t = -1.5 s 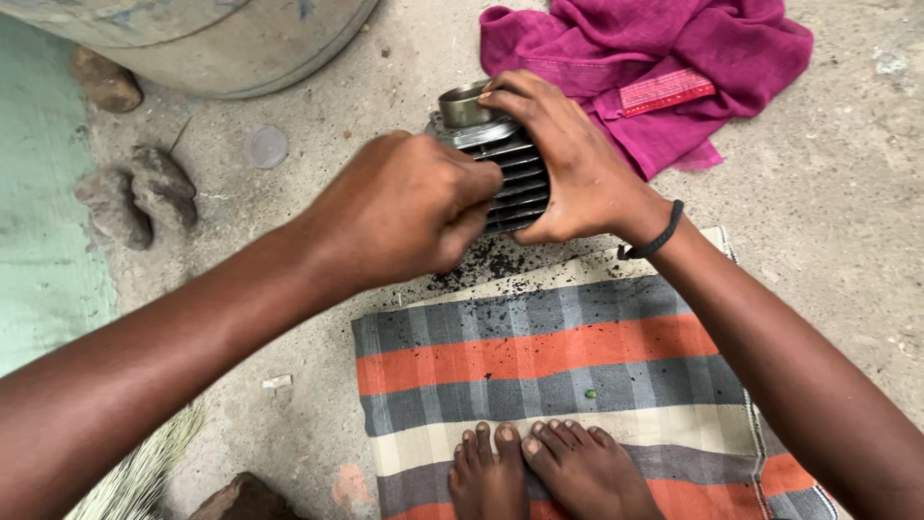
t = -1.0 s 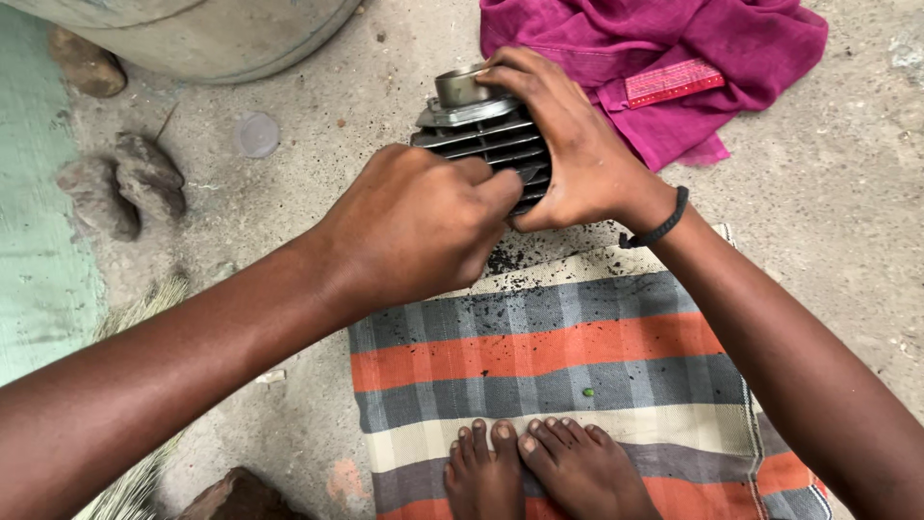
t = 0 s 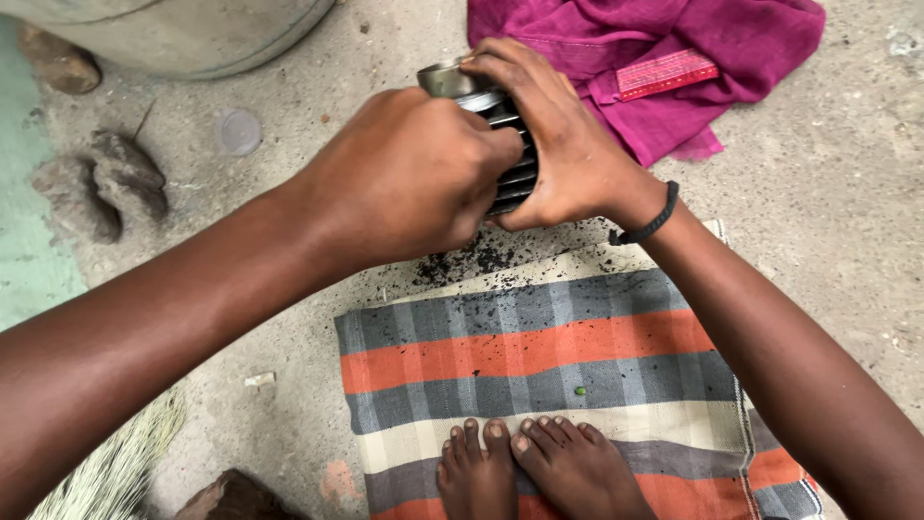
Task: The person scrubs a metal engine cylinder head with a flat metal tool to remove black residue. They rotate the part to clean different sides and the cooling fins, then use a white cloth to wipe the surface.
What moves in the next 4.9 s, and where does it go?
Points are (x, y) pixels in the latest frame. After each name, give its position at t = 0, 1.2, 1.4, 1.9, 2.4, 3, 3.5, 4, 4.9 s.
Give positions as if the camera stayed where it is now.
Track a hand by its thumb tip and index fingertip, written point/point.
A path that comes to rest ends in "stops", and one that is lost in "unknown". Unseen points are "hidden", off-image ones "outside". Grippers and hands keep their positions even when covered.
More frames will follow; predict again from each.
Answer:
finned metal engine cylinder: (469, 142) (465, 136) (470, 133) (465, 145) (466, 125) (480, 138) (478, 125) (478, 130) (480, 119)
flat metal scraper blade: hidden (497, 159) (485, 157) (455, 152) (491, 166) (490, 148) hidden hidden hidden
left hand: (470, 183)/(472, 177) (472, 194)/(467, 195) (486, 203)/(496, 189) (465, 171)/(471, 151) (461, 196)/(451, 192) (463, 156)/(485, 162) (457, 183)/(456, 176) (468, 192)/(478, 190) (454, 200)/(469, 196)

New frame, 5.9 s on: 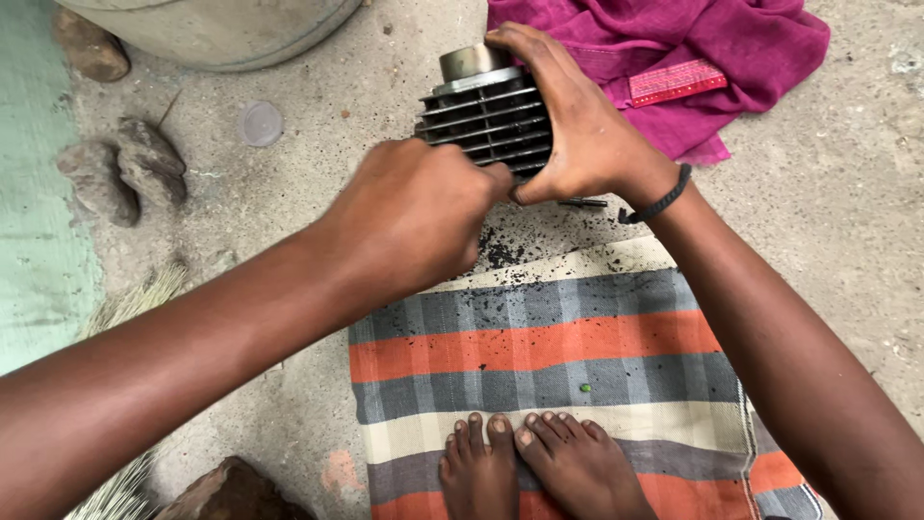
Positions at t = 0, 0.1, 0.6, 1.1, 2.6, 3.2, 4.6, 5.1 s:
finned metal engine cylinder: (487, 121) (495, 124) (491, 116) (501, 118) (489, 123) (485, 115) (498, 118) (501, 133)
flat metal scraper blade: hidden hidden (509, 187) (528, 184) (455, 132) hidden hidden (491, 214)
left hand: (448, 222)/(483, 193) (463, 207)/(496, 199) (455, 216)/(456, 217) (488, 212)/(485, 202) (426, 155)/(420, 162) (474, 215)/(466, 225) (514, 207)/(499, 219) (457, 174)/(467, 181)
right hand: (540, 457)/(529, 433) (538, 454)/(529, 430) (539, 451)/(529, 428) (542, 453)/(534, 430) (538, 454)/(528, 429) (537, 452)/(524, 431) (530, 171)/(510, 30) (523, 193)/(502, 40)

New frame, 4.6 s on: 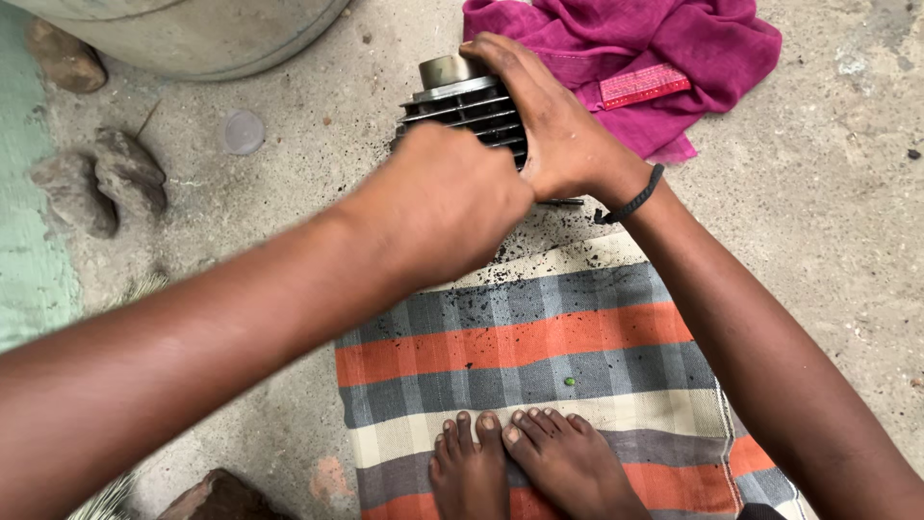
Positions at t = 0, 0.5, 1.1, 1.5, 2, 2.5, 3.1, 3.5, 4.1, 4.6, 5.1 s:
finned metal engine cylinder: (465, 127) (469, 142) (457, 129) (434, 126) (426, 116) (344, 166) (343, 139) (359, 137) (350, 138) (333, 116) (314, 138)
flat metal scraper blade: hidden (459, 212) (297, 230) (262, 273) stops
left hand: (483, 211)/(470, 223) (427, 181)/(437, 188) (315, 233)/(296, 214) (438, 206)/(373, 91) (353, 172)/(352, 89) (322, 184)/(312, 143) (352, 197)/(298, 66) (347, 192)/(313, 54) (337, 194)/(346, 82) (336, 162)/(323, 46) (292, 134)/(265, 56)
right hand: (498, 177)/(471, 45) (494, 198)/(464, 54) (495, 182)/(465, 41) (464, 180)/(444, 38) (479, 195)/(476, 30) (429, 209)/(385, 60) (393, 187)/(336, 57) (410, 190)/(354, 58) (379, 188)/(341, 57) (364, 160)/(328, 30) (295, 80)/(319, 32)

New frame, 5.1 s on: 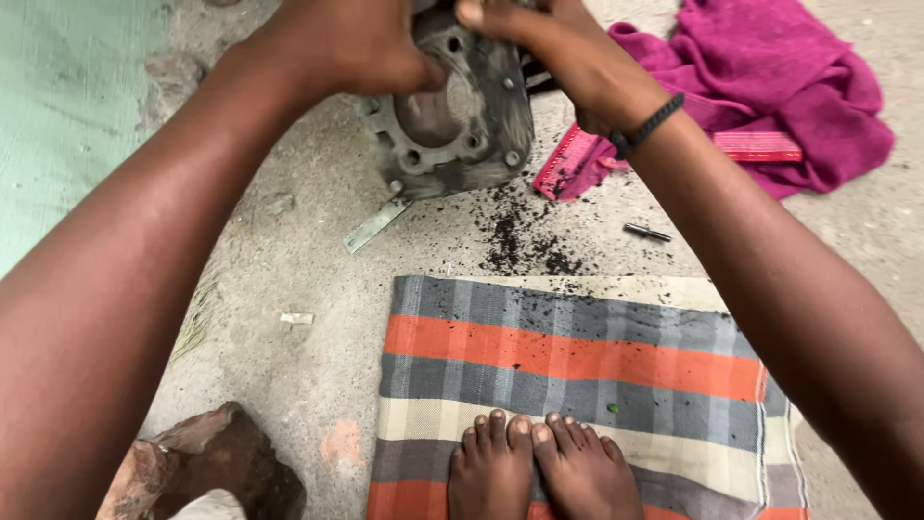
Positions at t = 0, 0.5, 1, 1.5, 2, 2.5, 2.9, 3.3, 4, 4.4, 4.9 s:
finned metal engine cylinder: (450, 104) (485, 156) (495, 139) (450, 174) (449, 174) (436, 184) (490, 173) (484, 176) (457, 181) (519, 180) (537, 206)
flat metal scraper blade: (377, 224) (377, 224) (367, 223) (359, 222) (354, 221) (350, 221) (288, 135) (361, 113) (274, 159) (333, 136) (392, 155)
left hand: (433, 94)/(432, 19) (457, 125)/(473, 51) (455, 164)/(496, 90) (400, 226)/(390, 134) (352, 237)/(331, 217) (339, 248)/(338, 246) (324, 149)/(318, 130) (403, 133)/(398, 120) (298, 170)/(296, 163) (363, 125)/(356, 120) (428, 152)/(410, 152)
right hand: (478, 40)/(485, 14) (485, 41)/(512, 89) (502, 199)/(526, 87) (496, 255)/(479, 122) (503, 237)/(502, 108) (392, 114)/(431, 109) (517, 106)/(512, 106) (507, 97)/(499, 108) (428, 113)/(439, 117) (540, 96)/(539, 113) (547, 112)/(561, 140)

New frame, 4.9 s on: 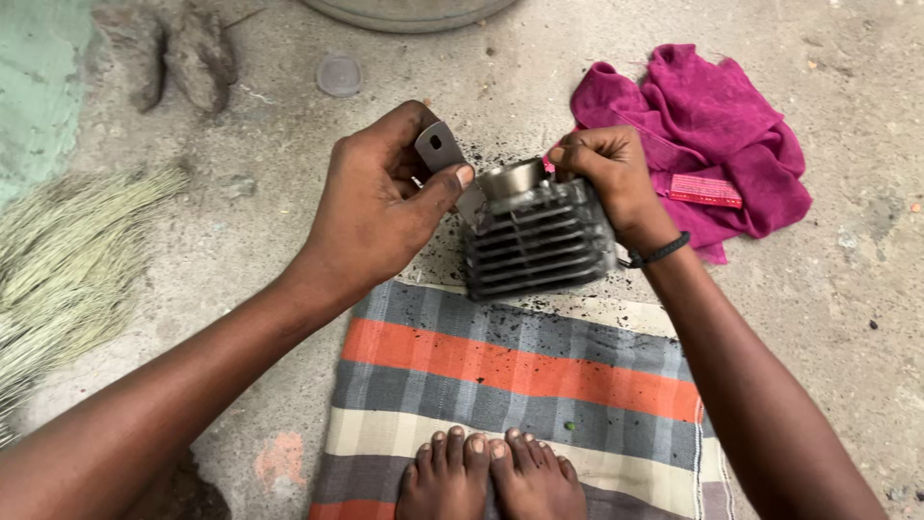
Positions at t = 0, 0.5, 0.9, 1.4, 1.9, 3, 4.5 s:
finned metal engine cylinder: (534, 234) (525, 242) (521, 247) (521, 255) (530, 238) (490, 240) (466, 238)
flat metal scraper blade: (452, 173) (455, 161) (498, 99) (513, 172) (513, 220) (439, 169) (431, 184)
left hand: (467, 173)/(450, 170) (465, 161)/(453, 155) (507, 92)/(492, 73) (528, 158)/(511, 163) (518, 223)/(520, 221) (453, 161)/(447, 171) (439, 175)/(427, 176)
right hand: (557, 150)/(565, 178) (567, 110)/(546, 183) (545, 107)/(541, 186) (546, 102)/(537, 185) (549, 100)/(536, 178) (491, 96)/(488, 175) (438, 106)/(458, 167)

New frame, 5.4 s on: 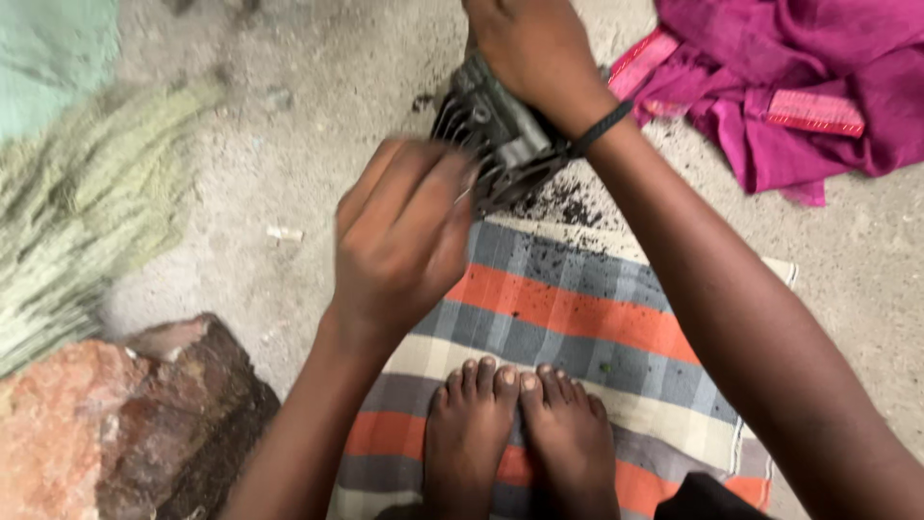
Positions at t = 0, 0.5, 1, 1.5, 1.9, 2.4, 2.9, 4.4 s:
finned metal engine cylinder: (491, 144) (485, 138) (479, 144) (484, 157) (477, 159) (477, 160) (478, 167) (474, 159)
flat metal scraper blade: (449, 141) (445, 173) (439, 173) (384, 143) (378, 168) (428, 185) (400, 196) hidden
left hand: (458, 178)/(460, 160) (440, 195)/(429, 205) (433, 198)/(430, 211) (379, 140)/(371, 143) (372, 175)/(358, 179) (413, 213)/(414, 213) (390, 191)/(399, 184) (446, 197)/(451, 178)

